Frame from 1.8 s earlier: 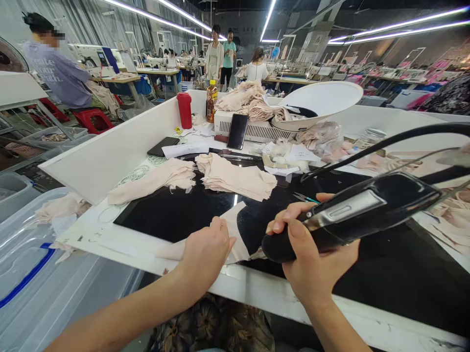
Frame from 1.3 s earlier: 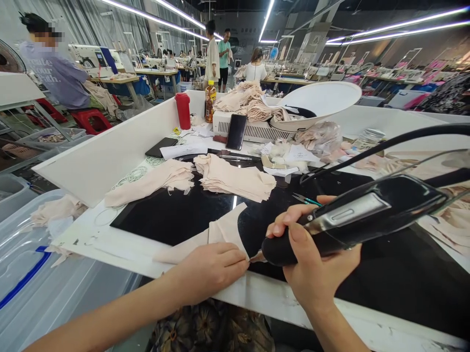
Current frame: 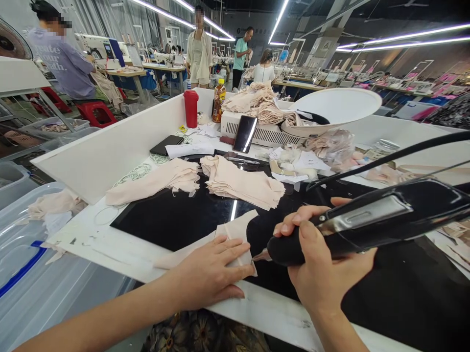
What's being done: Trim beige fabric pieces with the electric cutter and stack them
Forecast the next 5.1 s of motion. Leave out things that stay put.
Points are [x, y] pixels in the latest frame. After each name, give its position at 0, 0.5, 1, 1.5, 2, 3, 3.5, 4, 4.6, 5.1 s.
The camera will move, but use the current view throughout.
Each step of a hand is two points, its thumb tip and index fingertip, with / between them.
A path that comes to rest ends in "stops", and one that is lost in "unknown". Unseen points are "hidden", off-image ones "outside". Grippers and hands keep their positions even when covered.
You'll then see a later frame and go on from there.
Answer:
black electric cutter: [375, 219] [397, 241] [403, 242] [390, 227] [371, 216] [403, 230] [399, 230] [387, 222] [367, 214] [375, 216]
beige fabric piece: [226, 241] [226, 250] [226, 249] [226, 249] [227, 250] [233, 287] [233, 289] [233, 291] [238, 291] [225, 286]
left hand: [244, 296]/[254, 270] [258, 310]/[257, 277] [249, 299]/[257, 270] [247, 300]/[254, 271] [250, 304]/[255, 271] [244, 267]/[250, 258] [245, 281]/[252, 266] [247, 284]/[255, 265] [249, 291]/[254, 265] [246, 253]/[252, 252]
right hand: [295, 214]/[335, 204] [307, 230]/[345, 213] [308, 230]/[350, 214] [300, 219]/[340, 209] [293, 210]/[333, 199] [298, 226]/[342, 209] [300, 225]/[342, 210] [297, 215]/[338, 204] [290, 210]/[327, 202] [290, 215]/[329, 205]

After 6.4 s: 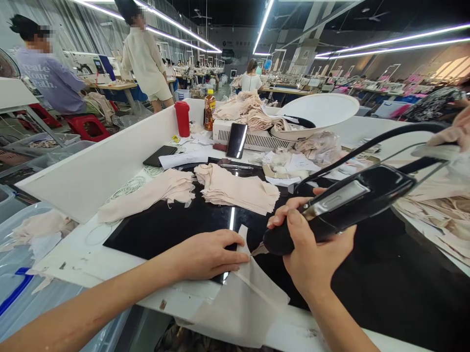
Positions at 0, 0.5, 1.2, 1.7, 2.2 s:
black electric cutter: [341, 207] [333, 199] [315, 195] [335, 180] [421, 193]
beige fabric piece: [242, 302] [244, 300] [246, 298] [241, 282] [267, 342]
left hand: [239, 268]/[250, 262] [239, 267]/[249, 261] [240, 268]/[249, 260] [233, 240]/[241, 241] [291, 302]/[297, 313]
right hand: [284, 206]/[315, 196] [284, 196]/[314, 190] [272, 195]/[301, 187] [308, 194]/[323, 180] [257, 258]/[247, 257]

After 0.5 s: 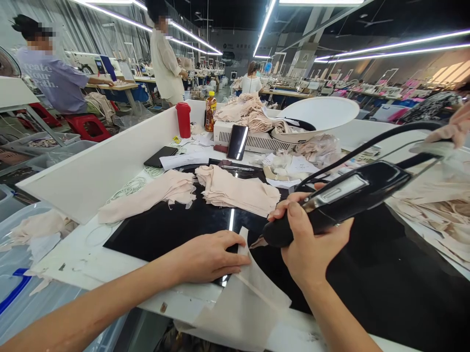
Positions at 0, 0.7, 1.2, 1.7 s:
black electric cutter: [336, 202] [318, 198] [337, 183] [423, 198]
beige fabric piece: [245, 303] [246, 301] [241, 284] [269, 347]
left hand: [240, 270]/[250, 263] [241, 270]/[249, 262] [234, 242]/[242, 243] [294, 306]/[299, 317]
right hand: [286, 199]/[316, 193] [274, 197]/[302, 189] [309, 196]/[324, 183] [259, 261]/[248, 259]

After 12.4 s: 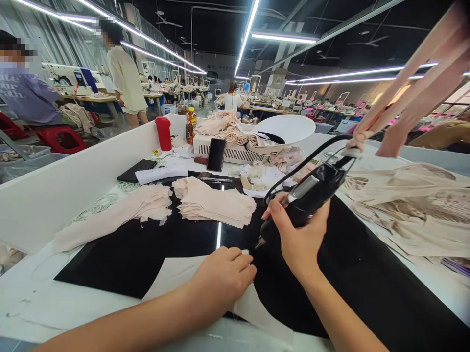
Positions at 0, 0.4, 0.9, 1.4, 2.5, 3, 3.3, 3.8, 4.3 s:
left hand: [243, 273]/[249, 273] [246, 276]/[251, 273] [249, 274]/[254, 271] [250, 281]/[250, 272] [251, 283]/[254, 270] [248, 283]/[252, 271] [249, 279]/[252, 272] stops

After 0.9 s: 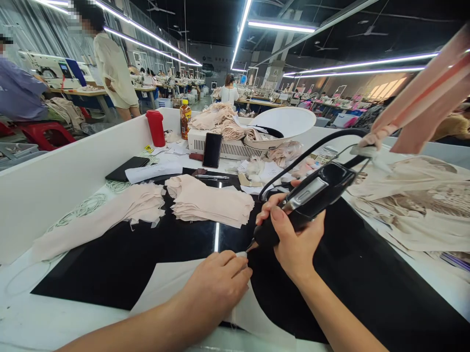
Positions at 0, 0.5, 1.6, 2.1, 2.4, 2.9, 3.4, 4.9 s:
black electric cutter: [306, 201] [307, 200] [307, 202] [311, 202] [308, 202] [306, 203] [301, 202] [380, 245]
beige fabric piece: [209, 291] [206, 294] [205, 294] [205, 293] [205, 293] [204, 293] [204, 294] [183, 273]
left hand: [247, 276]/[252, 273] [248, 283]/[248, 274] [249, 286]/[252, 271] [247, 285]/[250, 272] [247, 282]/[250, 273] [246, 280]/[249, 271] [246, 279]/[249, 273] [262, 321]/[264, 299]
right hand: [267, 205]/[293, 188] [269, 205]/[293, 189] [267, 206]/[294, 187] [270, 205]/[297, 188] [267, 206]/[294, 188] [267, 206]/[293, 188] [265, 204]/[287, 199] [317, 245]/[344, 218]

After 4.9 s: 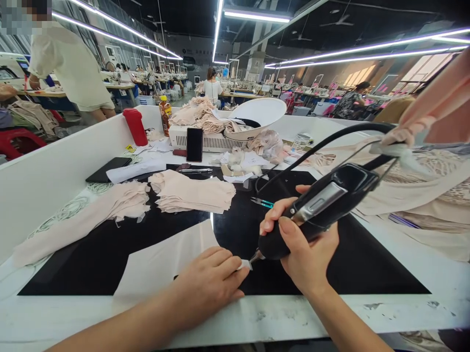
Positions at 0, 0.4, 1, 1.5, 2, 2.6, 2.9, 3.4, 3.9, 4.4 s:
left hand: [246, 292]/[247, 274] [238, 288]/[239, 263] [240, 293]/[242, 268] [235, 286]/[240, 267] [234, 286]/[239, 265] [236, 285]/[240, 265] [236, 286]/[242, 263] [235, 284]/[240, 263] [236, 282]/[240, 262] [230, 266]/[237, 264]
right hand: [278, 215]/[299, 191] [276, 215]/[300, 191] [272, 214]/[294, 193] [269, 215]/[293, 199] [275, 212]/[298, 188] [274, 209]/[299, 187] [269, 216]/[292, 196] [273, 210]/[297, 188] [279, 214]/[301, 191] [277, 215]/[297, 193]

